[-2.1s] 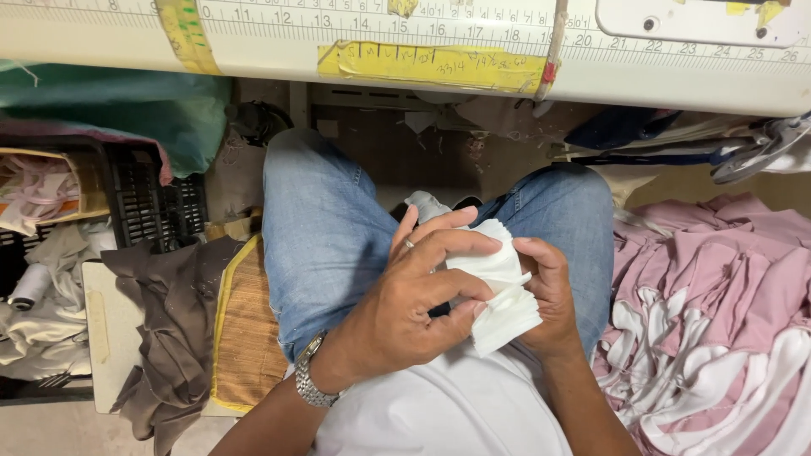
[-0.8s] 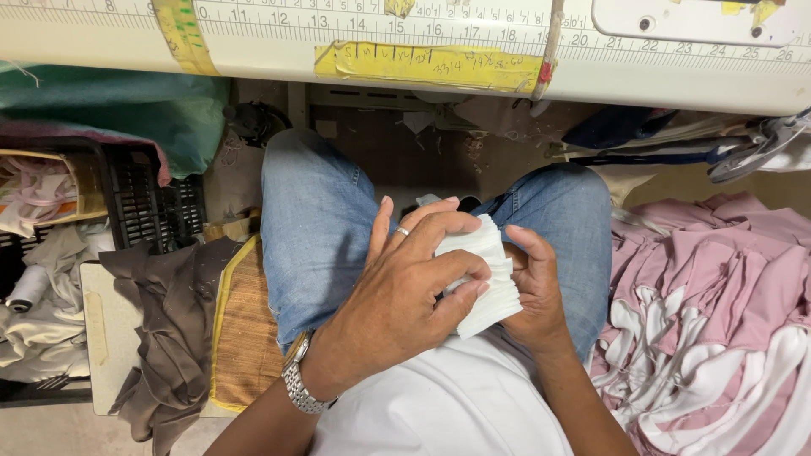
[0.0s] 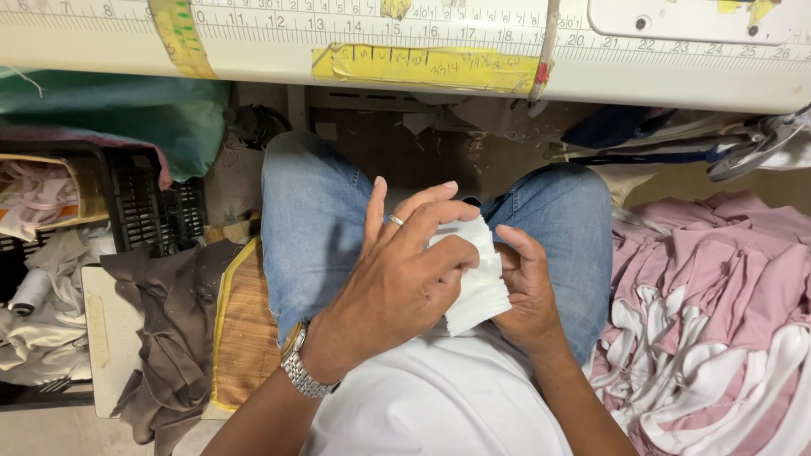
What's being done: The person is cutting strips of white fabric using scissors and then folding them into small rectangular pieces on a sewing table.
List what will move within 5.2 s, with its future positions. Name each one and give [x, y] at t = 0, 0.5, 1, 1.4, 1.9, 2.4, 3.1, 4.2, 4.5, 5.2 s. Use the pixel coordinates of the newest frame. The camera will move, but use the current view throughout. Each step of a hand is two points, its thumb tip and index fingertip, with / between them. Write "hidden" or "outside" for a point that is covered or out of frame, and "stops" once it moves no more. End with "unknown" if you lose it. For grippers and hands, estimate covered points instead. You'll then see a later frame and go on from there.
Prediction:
left hand: [446, 265]/[464, 275] [460, 286]/[459, 296] [470, 288]/[469, 289] [468, 289]/[471, 295] [471, 299]/[469, 298] [470, 292]/[468, 301] [459, 273]/[463, 277] [475, 294]/[479, 298] [480, 299]/[480, 304] [472, 298]/[478, 300]

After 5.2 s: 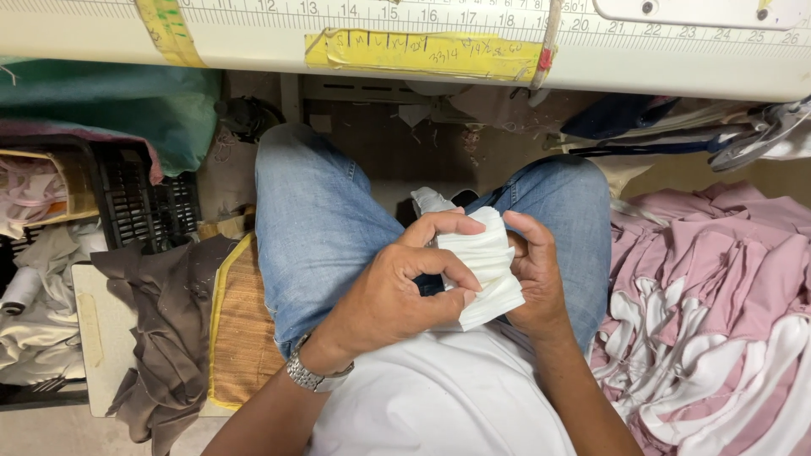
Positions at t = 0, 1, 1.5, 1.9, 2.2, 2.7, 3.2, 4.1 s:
stack of white fabric strips: [485, 267] [479, 257] [478, 259] [475, 260] [481, 260] [474, 255] [477, 257] [490, 258]
left hand: [471, 294]/[477, 295] [473, 295]/[475, 289] [470, 295]/[471, 290] [468, 284]/[469, 290] [457, 267]/[467, 269] [468, 291]/[463, 286] [468, 287]/[468, 294] [475, 275]/[477, 285]

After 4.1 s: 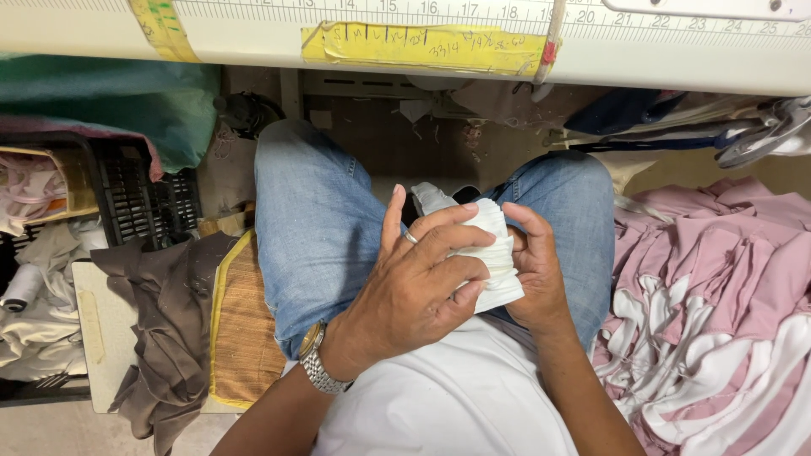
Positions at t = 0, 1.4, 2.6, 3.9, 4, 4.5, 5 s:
stack of white fabric strips: [492, 256] [474, 237] [645, 161] [406, 214] [479, 161] [497, 237] [497, 213]
left hand: [476, 274]/[478, 284] [458, 259]/[481, 271] outside/[136, 383] [219, 226]/[208, 242] [72, 93]/[86, 106] [315, 267]/[392, 157] [427, 231]/[424, 100]
right hand: [479, 275]/[509, 210] [502, 259]/[501, 187] [686, 174]/[774, 101] [341, 72]/[310, 45] [511, 71]/[476, 36] [536, 265]/[555, 143] [532, 246]/[544, 142]

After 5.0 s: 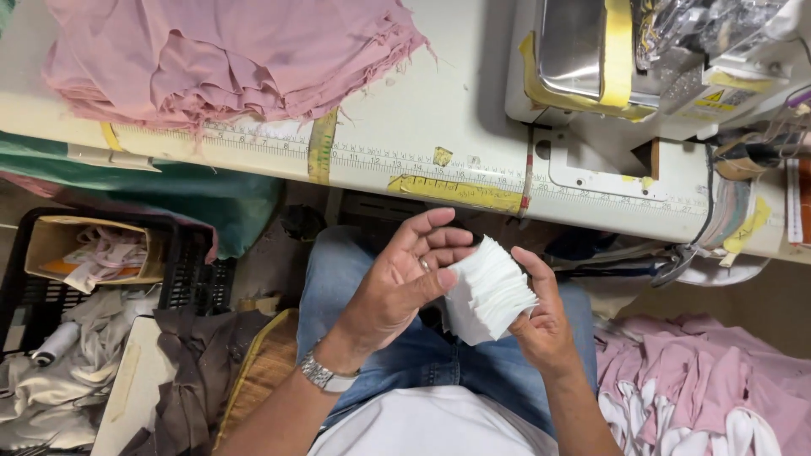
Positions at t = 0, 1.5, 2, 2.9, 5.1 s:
stack of white fabric strips: [489, 294] [437, 310] [434, 307] [438, 317] [506, 276]
smaller bunch of white fabric strips: hidden hidden hidden [379, 294] [328, 327]
stack of pink fabric panels: [228, 53] [228, 53] [228, 53] [228, 53] outside
left hand: [451, 274]/[452, 217] [431, 297]/[421, 244] [446, 315]/[423, 241] [365, 300]/[343, 251] [410, 45]/outside
right hand: [511, 314]/[519, 254] [460, 336]/[474, 308] [453, 332]/[460, 310] [444, 316]/[447, 306] [517, 277]/[522, 262]

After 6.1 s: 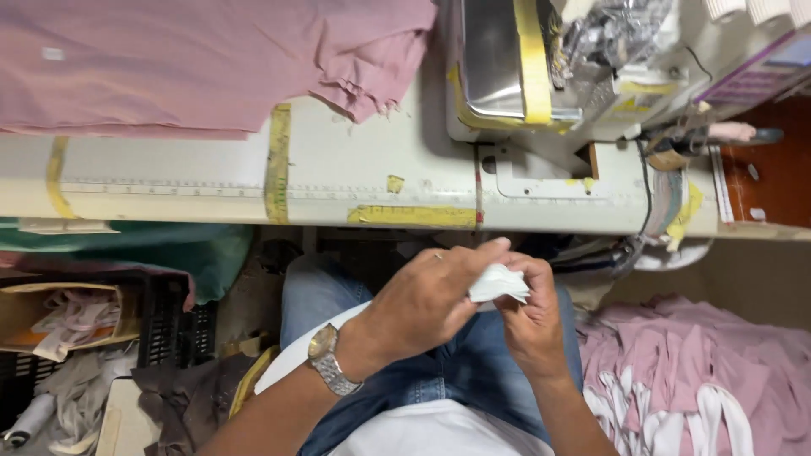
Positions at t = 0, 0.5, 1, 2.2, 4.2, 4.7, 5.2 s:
stack of white fabric strips: [498, 285] [536, 231] [571, 181] [343, 161] [245, 160] [243, 166] [324, 164]
left hand: [481, 300]/[501, 244] [630, 263]/[642, 250] outside [101, 152]/[93, 124] [69, 164]/[52, 141] [71, 161]/[62, 142] [49, 157]/[50, 139]
right hand: [502, 297]/[509, 274] [511, 282]/[504, 248] [481, 280]/[477, 258] [495, 195]/[493, 179] unknown

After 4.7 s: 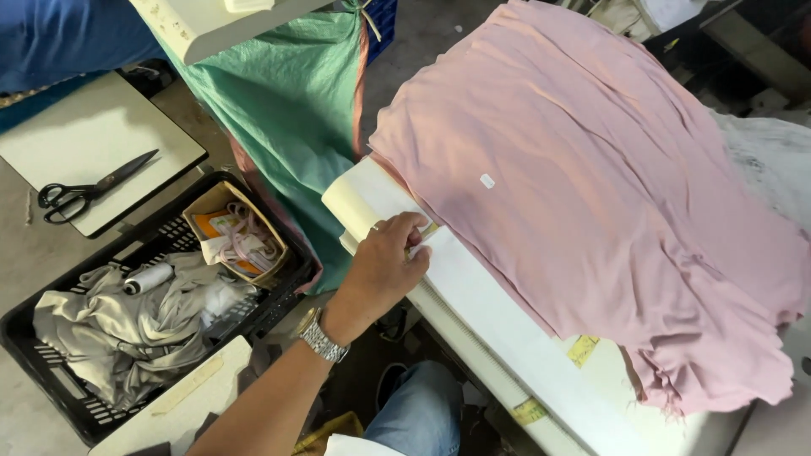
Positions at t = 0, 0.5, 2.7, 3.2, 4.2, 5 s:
stack of white fabric strips: [520, 348] [553, 371] [565, 398] [613, 455] [583, 418] [563, 398]
left hand: [424, 251]/[424, 226] [422, 246]/[424, 225] [416, 244]/[411, 219] [525, 344]/[535, 333] outside outside

